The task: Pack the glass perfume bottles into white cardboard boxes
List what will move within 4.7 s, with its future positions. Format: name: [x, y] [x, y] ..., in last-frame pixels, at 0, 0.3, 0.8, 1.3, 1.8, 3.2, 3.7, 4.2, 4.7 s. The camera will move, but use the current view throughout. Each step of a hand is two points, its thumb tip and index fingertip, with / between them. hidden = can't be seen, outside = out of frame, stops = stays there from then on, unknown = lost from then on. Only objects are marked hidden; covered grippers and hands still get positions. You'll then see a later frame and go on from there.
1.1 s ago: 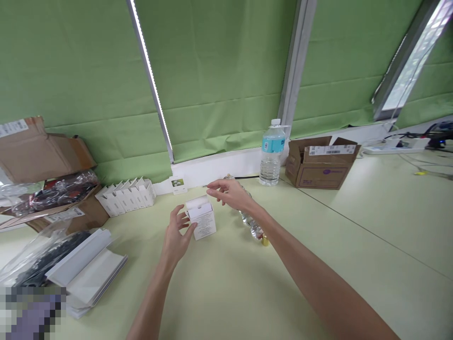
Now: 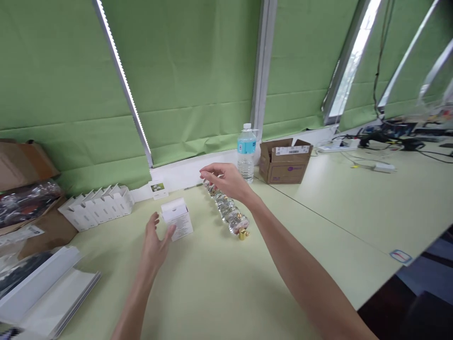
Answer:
glass perfume bottle: [239, 225] [239, 225] [239, 225] [239, 226] [239, 224] [203, 252] stops
small gold spray nozzle: hidden hidden hidden hidden hidden [247, 236] [247, 236] [248, 234] [240, 220]
left hand: [172, 226]/[159, 214] [178, 232]/[176, 235] [189, 259]/[187, 263] [187, 262]/[188, 267] [189, 264]/[188, 265] [198, 264]/[196, 255] stops
right hand: [205, 174]/[201, 176] [218, 180]/[212, 183] [246, 219]/[241, 211] [238, 231]/[238, 223] [240, 233]/[240, 224] [206, 257]/[201, 248] [251, 229]/[249, 228] [252, 238]/[249, 238] [243, 222]/[242, 224]

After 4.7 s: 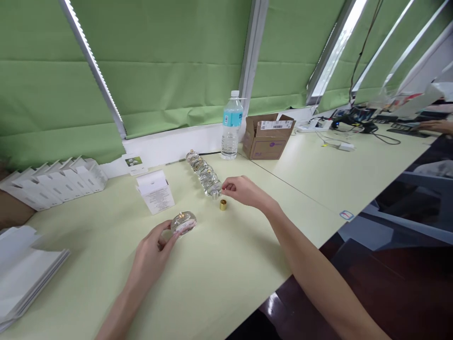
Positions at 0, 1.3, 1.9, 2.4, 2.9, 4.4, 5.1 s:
small gold spray nozzle: [222, 190] [177, 213] [177, 214] [176, 214] hidden hidden [180, 213]
right hand: [224, 193]/[223, 194] [183, 214]/[175, 213] [184, 216]/[178, 213] [184, 216]/[178, 213] [181, 215]/[176, 215] [178, 223]/[180, 216] [221, 200]/[223, 202]

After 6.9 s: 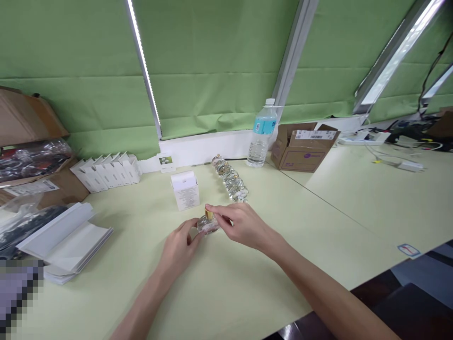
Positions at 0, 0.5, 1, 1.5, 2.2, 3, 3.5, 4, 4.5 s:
glass perfume bottle: [207, 225] [208, 224] [208, 224] [208, 224] [199, 201] [185, 179] [186, 181] hidden hidden
gold bottle cap: [210, 214] [209, 216] [208, 214] [207, 214] [212, 191] [193, 167] [188, 173] [191, 180] [190, 180]
left hand: [202, 232]/[202, 225] [201, 232]/[202, 225] [202, 232]/[202, 226] [180, 199]/[174, 184] [184, 196]/[186, 191] [183, 196]/[185, 191] [182, 195]/[177, 184] [183, 197]/[182, 184] [183, 197]/[182, 184]
right hand: [218, 217]/[206, 209] [223, 220]/[207, 211] [211, 227]/[212, 223] [207, 228]/[212, 225] [206, 202]/[211, 202] [190, 178]/[190, 177] [190, 184]/[189, 182] [183, 182]/[190, 188] [185, 185]/[188, 184]

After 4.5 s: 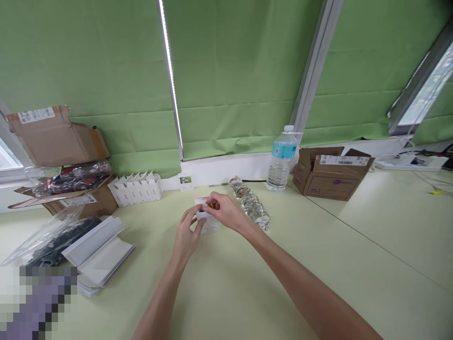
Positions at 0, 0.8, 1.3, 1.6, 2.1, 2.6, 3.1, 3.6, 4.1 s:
right hand: [206, 208]/[208, 208] [210, 203]/[212, 216] [218, 209]/[216, 208] [216, 208]/[215, 195] [216, 207]/[211, 208] [216, 209]/[212, 211] [216, 206]/[213, 211] [216, 206]/[215, 212] [217, 209]/[218, 216]

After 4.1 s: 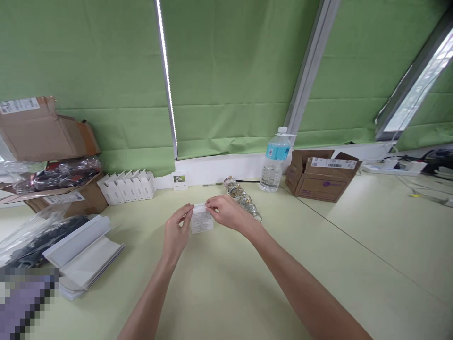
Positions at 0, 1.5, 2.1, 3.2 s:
white perfume box with red picture: [202, 219] [197, 214] [197, 209] [193, 180]
left hand: [192, 214]/[196, 208] [198, 224]/[191, 208] [188, 219]/[190, 219] [186, 217]/[189, 222]
right hand: [210, 209]/[210, 216] [203, 227]/[201, 217] [204, 217]/[204, 205] [198, 183]/[200, 184]

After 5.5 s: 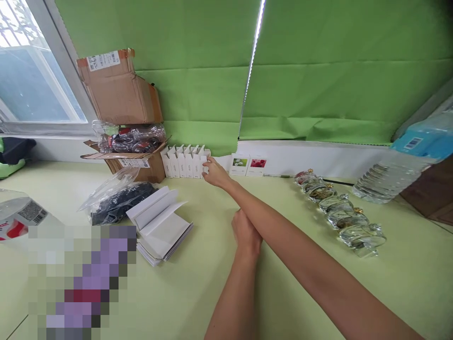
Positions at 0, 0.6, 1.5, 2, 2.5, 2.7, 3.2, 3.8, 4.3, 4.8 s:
white perfume box: [205, 163] [234, 172] [296, 205] [283, 214] stops
white paper insert: [154, 208] [154, 208] [154, 208] [154, 208] [154, 208] [154, 208] [158, 207] [194, 209] [269, 243] [297, 260]
right hand: [204, 174]/[203, 166] [233, 180]/[224, 175] [293, 229]/[280, 218] [310, 240]/[308, 247] [304, 257]/[302, 264] [303, 257]/[300, 263] [300, 256]/[297, 262] [303, 258]/[301, 265] [307, 270]/[287, 257] [330, 269]/[296, 253]

